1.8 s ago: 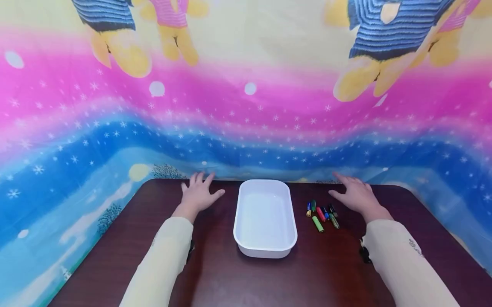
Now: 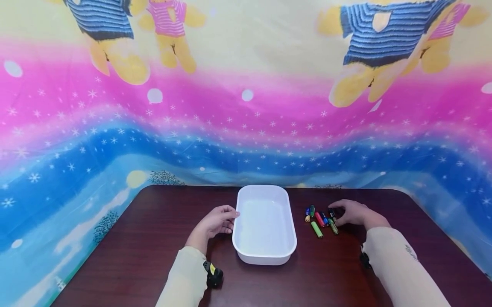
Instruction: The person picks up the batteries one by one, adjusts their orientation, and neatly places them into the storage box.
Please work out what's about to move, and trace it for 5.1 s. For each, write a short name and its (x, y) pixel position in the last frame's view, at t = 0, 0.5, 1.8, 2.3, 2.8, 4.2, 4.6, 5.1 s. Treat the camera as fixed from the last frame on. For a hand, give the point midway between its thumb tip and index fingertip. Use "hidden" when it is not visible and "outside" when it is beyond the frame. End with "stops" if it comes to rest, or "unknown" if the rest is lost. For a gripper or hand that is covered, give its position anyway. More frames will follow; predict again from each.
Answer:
black and gold battery: (332, 214) (330, 205) (309, 193) (296, 186) (288, 183) (262, 185) (255, 187) (254, 193)
right hand: (335, 218) (332, 206) (313, 193) (301, 187) (292, 183) (265, 186) (257, 188) (256, 193)

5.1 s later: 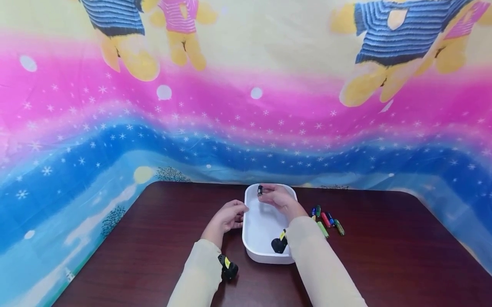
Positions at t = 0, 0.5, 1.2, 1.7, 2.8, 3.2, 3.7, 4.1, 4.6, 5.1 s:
black and gold battery: (260, 191) (257, 200) (252, 205) (251, 207) stops
right hand: (262, 192) (259, 201) (254, 209) (253, 211) (252, 211) (254, 211) (262, 200) (287, 177) (323, 194) (339, 224)

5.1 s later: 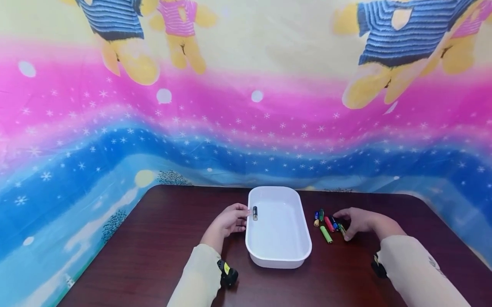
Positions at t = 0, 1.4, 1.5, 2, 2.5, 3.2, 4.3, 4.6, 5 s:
green and gold battery: (343, 231) (344, 227) (347, 223) (343, 203) (331, 194) (320, 187) (284, 183) (275, 187) (271, 189)
right hand: (343, 229) (346, 231) (348, 226) (345, 206) (335, 193) (323, 187) (288, 183) (279, 186) (275, 188)

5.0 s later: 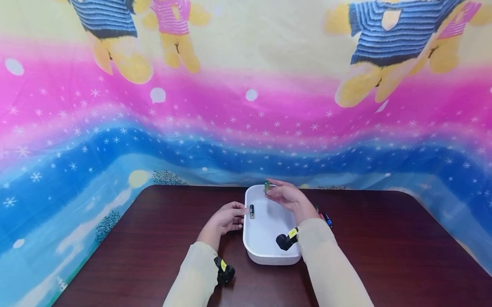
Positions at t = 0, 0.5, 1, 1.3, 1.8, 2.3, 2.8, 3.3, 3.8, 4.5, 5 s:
green and gold battery: (267, 188) (262, 193) (259, 204) (258, 206) (257, 209) stops
right hand: (270, 187) (265, 194) (261, 205) (260, 209) (258, 211) (257, 212) (257, 212) (257, 212) (259, 212) (279, 185) (326, 196)

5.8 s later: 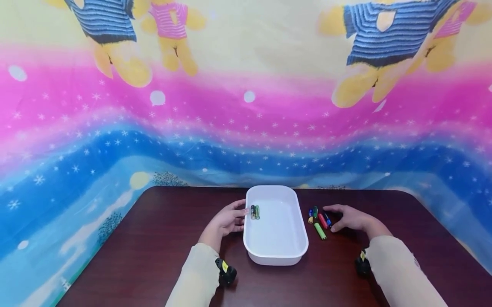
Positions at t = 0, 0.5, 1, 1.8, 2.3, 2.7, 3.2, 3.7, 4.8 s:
blue and black battery: (327, 220) (327, 220) (328, 219) (331, 205) (323, 200) (318, 195) (315, 190) (307, 185) (287, 181)
right hand: (331, 221) (329, 223) (330, 221) (332, 207) (325, 200) (320, 196) (317, 192) (310, 185) (290, 182)

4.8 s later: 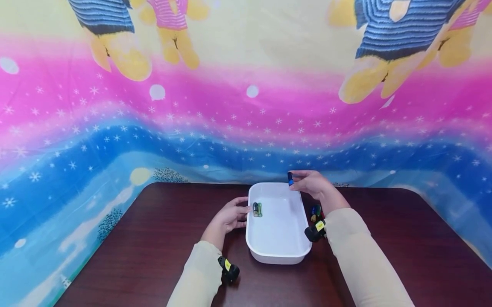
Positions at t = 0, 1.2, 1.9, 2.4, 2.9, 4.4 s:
blue and black battery: (290, 179) (268, 189) (266, 197) (266, 204) (265, 208) (264, 209)
right hand: (293, 180) (270, 190) (269, 199) (269, 207) (267, 211) (274, 193)

